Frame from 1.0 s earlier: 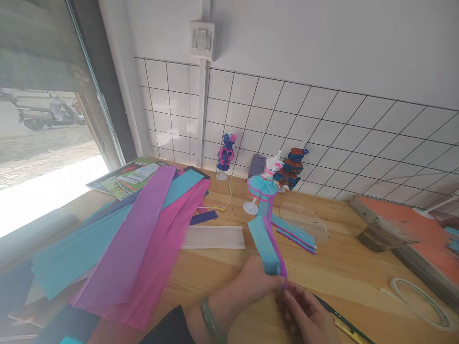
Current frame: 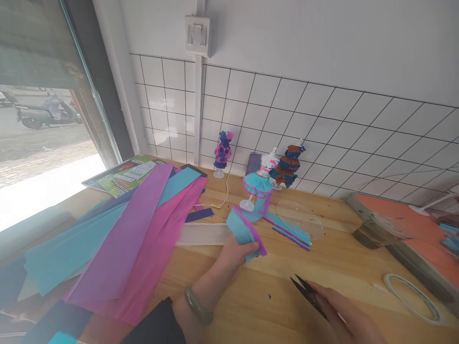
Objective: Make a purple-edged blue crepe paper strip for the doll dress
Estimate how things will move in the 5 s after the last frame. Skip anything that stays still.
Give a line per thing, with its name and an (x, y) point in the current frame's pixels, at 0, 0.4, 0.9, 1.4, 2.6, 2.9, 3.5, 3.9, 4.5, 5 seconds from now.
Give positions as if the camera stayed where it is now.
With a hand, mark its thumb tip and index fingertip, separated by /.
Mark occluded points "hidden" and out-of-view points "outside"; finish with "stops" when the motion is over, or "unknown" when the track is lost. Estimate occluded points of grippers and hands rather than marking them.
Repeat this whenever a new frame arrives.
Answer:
blue crepe paper strip with purple edge: (242, 226) (243, 222) (245, 223) (246, 225) (251, 229) (258, 230) (245, 223) stops
black thread snips: (300, 280) (289, 268) (288, 267) (287, 267) (293, 263) (305, 257) (295, 266) (285, 255) stops
left hand: (263, 246)/(256, 229) (264, 242)/(255, 225) (265, 241)/(256, 226) (267, 241)/(258, 228) (274, 247)/(268, 241) (263, 238)/(256, 257) (272, 260)/(275, 265) (265, 240)/(267, 246) (269, 246)/(271, 252) (270, 247)/(272, 254)

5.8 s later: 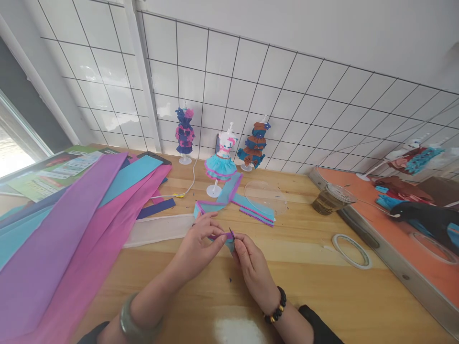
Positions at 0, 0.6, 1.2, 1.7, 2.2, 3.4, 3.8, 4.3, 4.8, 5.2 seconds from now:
blue crepe paper strip with purple edge: (202, 210) (202, 210) (220, 218) (207, 221) (233, 241) (210, 223) (212, 220) (205, 218) stops
black thread snips: (235, 240) (247, 249) (263, 245) (253, 249) (255, 244) (253, 249) (248, 248) (239, 259) (238, 263) (243, 253)
left hand: (225, 236)/(227, 244) (224, 243)/(229, 248) (216, 221)/(223, 235) (222, 232)/(221, 230) (239, 291)/(247, 265) (228, 240)/(226, 232) (230, 241)/(225, 236) (221, 231)/(217, 218) (226, 234)/(220, 222) (219, 231)/(216, 219)
right hand: (237, 241)/(226, 241) (232, 245)/(230, 248) (251, 235)/(252, 240) (244, 236)/(234, 236) (242, 236)/(247, 248) (242, 237)/(236, 244) (229, 244)/(231, 255) (238, 239)/(227, 246) (234, 241)/(226, 250) (243, 236)/(233, 239)

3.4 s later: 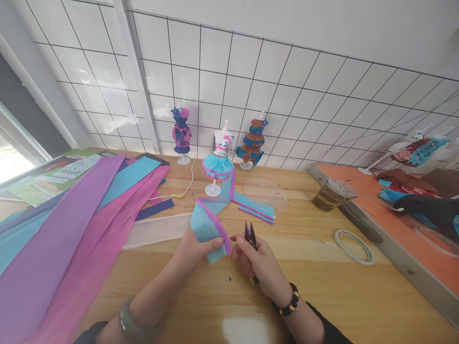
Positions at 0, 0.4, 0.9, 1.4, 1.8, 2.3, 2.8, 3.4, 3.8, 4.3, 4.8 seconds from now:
blue crepe paper strip with purple edge: (207, 223) (209, 220) (203, 218) (203, 219) (200, 218) (199, 218) (199, 217) (203, 219) stops
black thread snips: (252, 247) (247, 247) (237, 259) (236, 263) (242, 252) (243, 241) (242, 241) (234, 258) (236, 262) stops
left hand: (226, 240)/(223, 231) (228, 241)/(223, 235) (218, 230)/(215, 218) (223, 234)/(218, 221) (217, 230)/(214, 219) (213, 228)/(209, 217) (213, 228)/(210, 216) (220, 233)/(217, 221) (226, 236)/(222, 225) stops
right hand: (239, 236)/(234, 243) (227, 244)/(229, 254) (236, 238)/(225, 245) (232, 241)/(225, 249) (241, 235)/(232, 238) (242, 240)/(239, 230) (241, 241)/(239, 232) (231, 242)/(226, 253) (232, 241)/(230, 256) (231, 241)/(226, 253) (231, 241)/(227, 254)

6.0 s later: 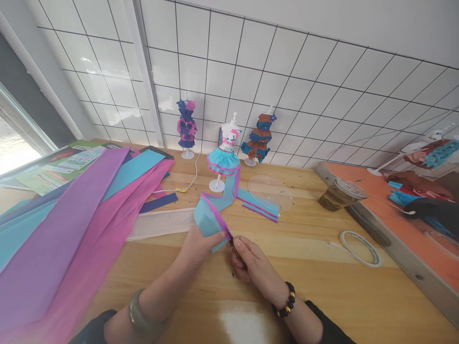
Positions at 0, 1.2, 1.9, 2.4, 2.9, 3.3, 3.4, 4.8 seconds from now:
right hand: (235, 239)/(231, 251) (236, 238)/(231, 250) (235, 238)/(232, 250) (235, 240)/(236, 254) stops

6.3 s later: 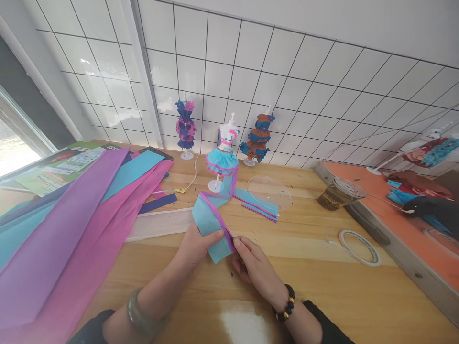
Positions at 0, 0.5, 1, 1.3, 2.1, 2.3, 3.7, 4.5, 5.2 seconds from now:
black thread snips: (235, 248) (239, 248) (256, 233) (248, 237) (250, 236) (248, 238) (240, 256) stops
left hand: (227, 230)/(224, 220) (225, 228)/(224, 220) (226, 230)/(223, 219) (231, 239)/(230, 228) (220, 225)/(218, 219) (226, 231)/(224, 226) (217, 221)/(215, 214) (230, 236)/(231, 227) (232, 237)/(231, 230)
right hand: (235, 237)/(237, 255) (241, 234)/(233, 248) (247, 231)/(244, 228) (235, 242)/(237, 230) (241, 235)/(240, 235) (234, 241)/(237, 238) (239, 238)/(230, 252) (238, 238)/(235, 257) (237, 237)/(238, 258)

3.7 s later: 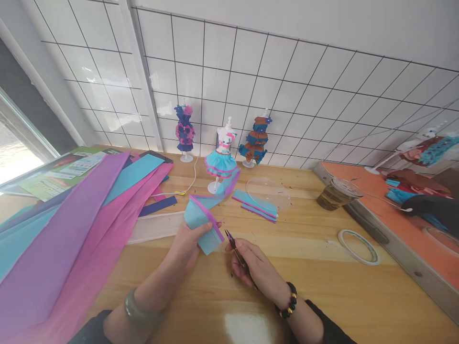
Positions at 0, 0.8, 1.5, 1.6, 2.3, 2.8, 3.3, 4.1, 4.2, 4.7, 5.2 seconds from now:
blue crepe paper strip with purple edge: (200, 215) (209, 220) stops
left hand: (216, 222)/(214, 215) (229, 236)/(229, 228) (231, 237)/(230, 231) (231, 238)/(229, 230) (231, 239)/(228, 226) (232, 239)/(230, 227) (232, 240)/(229, 226) (224, 230)/(223, 221) stops
right hand: (237, 238)/(229, 253) (236, 238)/(234, 258) (235, 238)/(236, 258) (235, 237)/(237, 258) (236, 238)/(239, 257) (236, 238)/(239, 256) (235, 238)/(239, 255) (235, 240)/(234, 256) (235, 240)/(235, 256) (235, 239)/(239, 257) (235, 239)/(239, 257)

